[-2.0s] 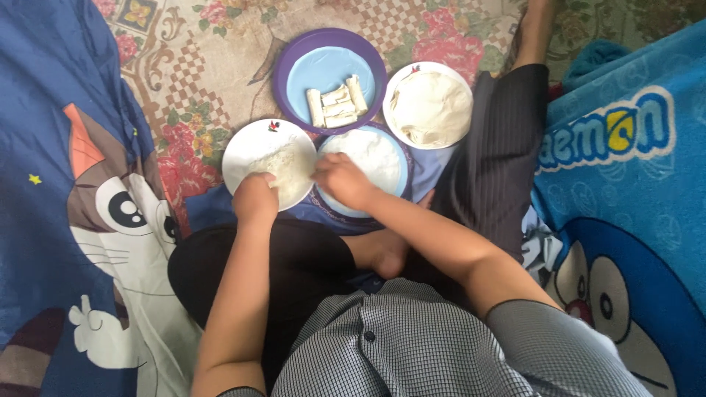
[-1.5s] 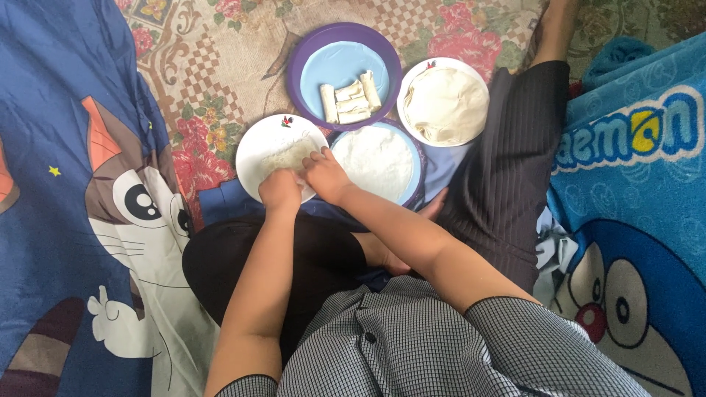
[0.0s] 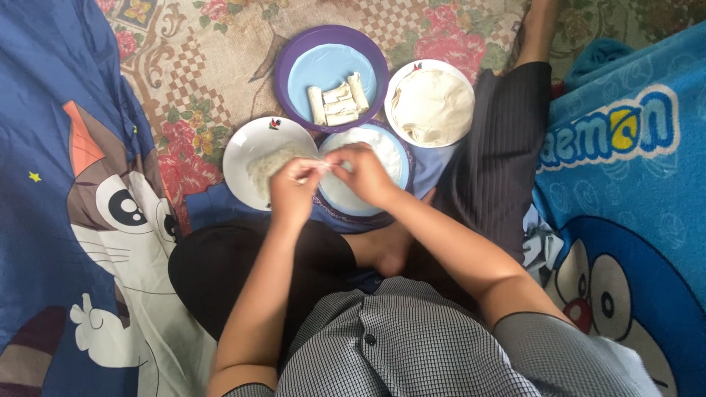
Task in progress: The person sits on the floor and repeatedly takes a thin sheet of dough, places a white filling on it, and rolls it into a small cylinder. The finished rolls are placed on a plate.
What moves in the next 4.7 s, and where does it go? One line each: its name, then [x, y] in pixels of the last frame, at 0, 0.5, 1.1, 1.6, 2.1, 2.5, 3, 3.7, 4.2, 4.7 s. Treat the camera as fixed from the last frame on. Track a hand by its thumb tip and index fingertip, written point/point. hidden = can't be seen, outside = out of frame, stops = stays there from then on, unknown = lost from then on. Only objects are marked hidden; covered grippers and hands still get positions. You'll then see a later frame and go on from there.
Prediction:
pinch of white shredded filling: [321, 165] [364, 187] [363, 194] hidden hidden hidden hidden hidden hidden hidden
left hand: [321, 169]/[323, 163] [362, 191]/[363, 187] [357, 198]/[356, 197] [368, 196]/[359, 188] [361, 200]/[357, 191] [366, 197]/[362, 192] [363, 198]/[360, 182] [368, 201]/[358, 175] [327, 191]/[321, 178] [279, 191]/[278, 187]
right hand: [328, 168]/[324, 165] [368, 190]/[365, 187] [373, 196]/[372, 192] [374, 198]/[372, 188] [376, 197]/[374, 192] [375, 194]/[373, 193] [375, 201]/[372, 193] [374, 201]/[371, 186] [350, 180]/[348, 174] [289, 186]/[286, 182]

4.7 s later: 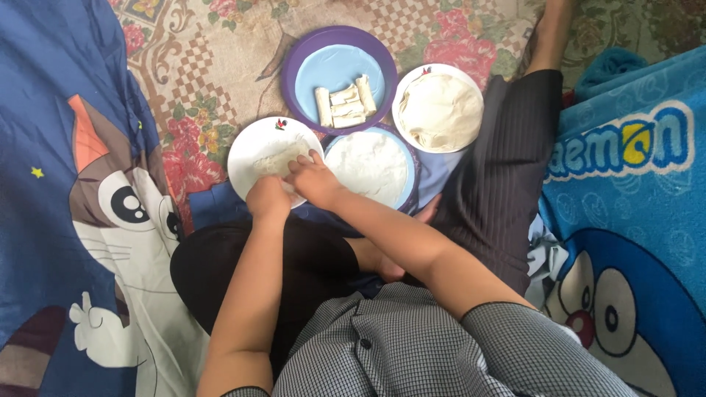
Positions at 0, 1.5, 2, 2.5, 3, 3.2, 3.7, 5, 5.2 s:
pinch of white shredded filling: hidden [294, 175] [348, 172] [374, 192] [370, 197] [368, 197] [369, 196] hidden hidden
left hand: [285, 191]/[284, 187] [287, 181]/[287, 177] [347, 177]/[350, 170] [369, 196]/[372, 188] [364, 200]/[365, 186] [362, 199]/[365, 184] [362, 196]/[362, 186] [369, 209]/[364, 192] [363, 206]/[362, 196]
right hand: [296, 187]/[292, 182] [298, 178]/[299, 177] [351, 177]/[350, 172] [376, 196]/[375, 192] [375, 201]/[373, 192] [374, 201]/[374, 195] [377, 204]/[374, 188] [375, 209]/[374, 192] [377, 206]/[377, 197]

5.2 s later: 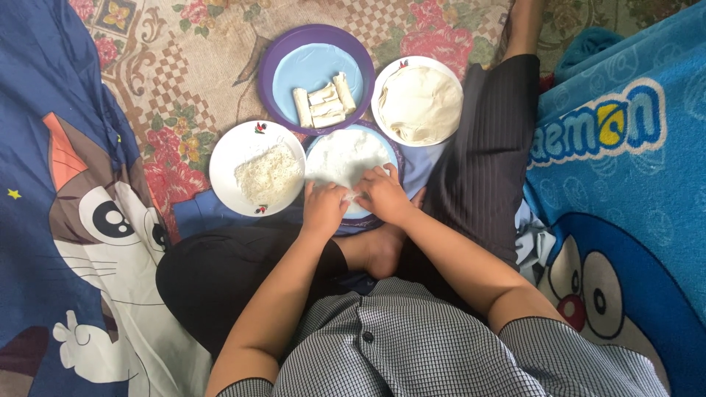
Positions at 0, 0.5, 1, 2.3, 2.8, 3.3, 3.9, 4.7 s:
pinch of white shredded filling: hidden hidden hidden hidden [274, 180] [276, 176] [327, 160] [363, 185]
left hand: [345, 203]/[344, 194] [345, 197]/[345, 189] [347, 195]/[343, 200] [280, 192]/[266, 183] [269, 183]/[270, 182] [272, 179]/[271, 179] [325, 164]/[324, 158] [357, 191]/[361, 183]
right hand: [360, 202]/[359, 193] [353, 200]/[354, 189] [356, 196]/[359, 194] [282, 180]/[281, 182] [279, 183]/[281, 182] [277, 179]/[275, 179] [330, 163]/[327, 154] [367, 187]/[362, 183]

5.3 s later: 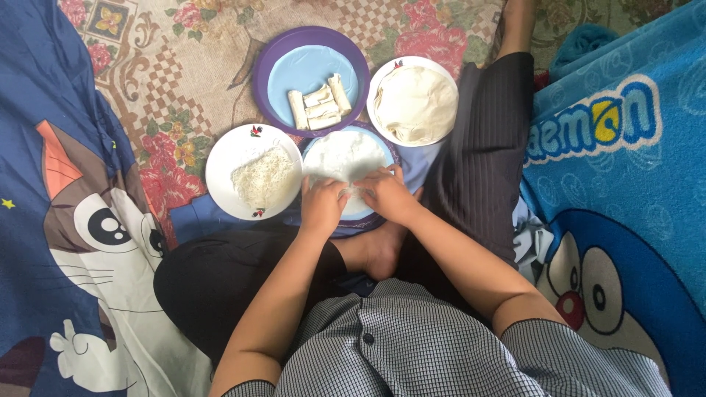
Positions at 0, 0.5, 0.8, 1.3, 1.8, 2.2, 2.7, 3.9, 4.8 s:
left hand: [348, 195]/[345, 187] [351, 202]/[347, 191] [349, 201]/[346, 189] [348, 193]/[345, 196] [311, 196]/[304, 175] [313, 200]/[303, 176] [319, 197]/[312, 173] [345, 207]/[343, 191] [346, 209]/[344, 191]
right hand: [365, 195]/[357, 187] [360, 200]/[359, 186] [356, 199]/[355, 192] [355, 195]/[358, 193] [324, 192]/[308, 182] [340, 190]/[329, 181] [355, 190]/[341, 176] [362, 205]/[356, 182] [365, 202]/[361, 191]

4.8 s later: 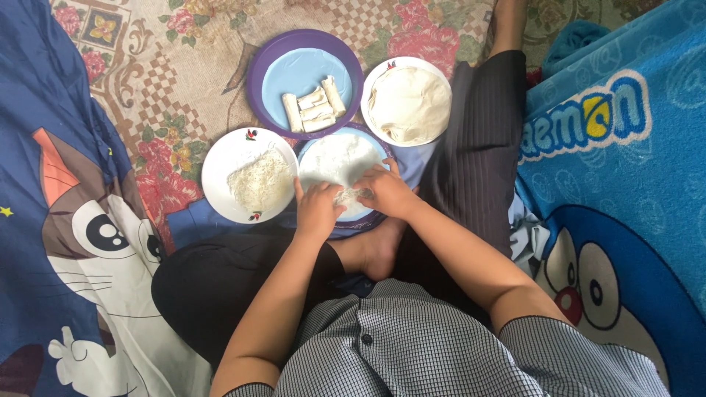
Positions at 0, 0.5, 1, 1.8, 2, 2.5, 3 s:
pinch of white shredded filling: hidden hidden hidden hidden [274, 178] [270, 177] [259, 171]
left hand: [342, 209]/[339, 191] [349, 203]/[344, 194] [340, 193]/[337, 189] [274, 182]/[271, 182] [271, 181]/[271, 183] [268, 185]/[265, 180] [267, 176]/[263, 173]
right hand: [360, 201]/[356, 191] [359, 195]/[357, 189] [351, 190]/[354, 187] [282, 181]/[282, 181] [277, 182]/[280, 182] [272, 178]/[270, 177] [269, 172]/[261, 167]

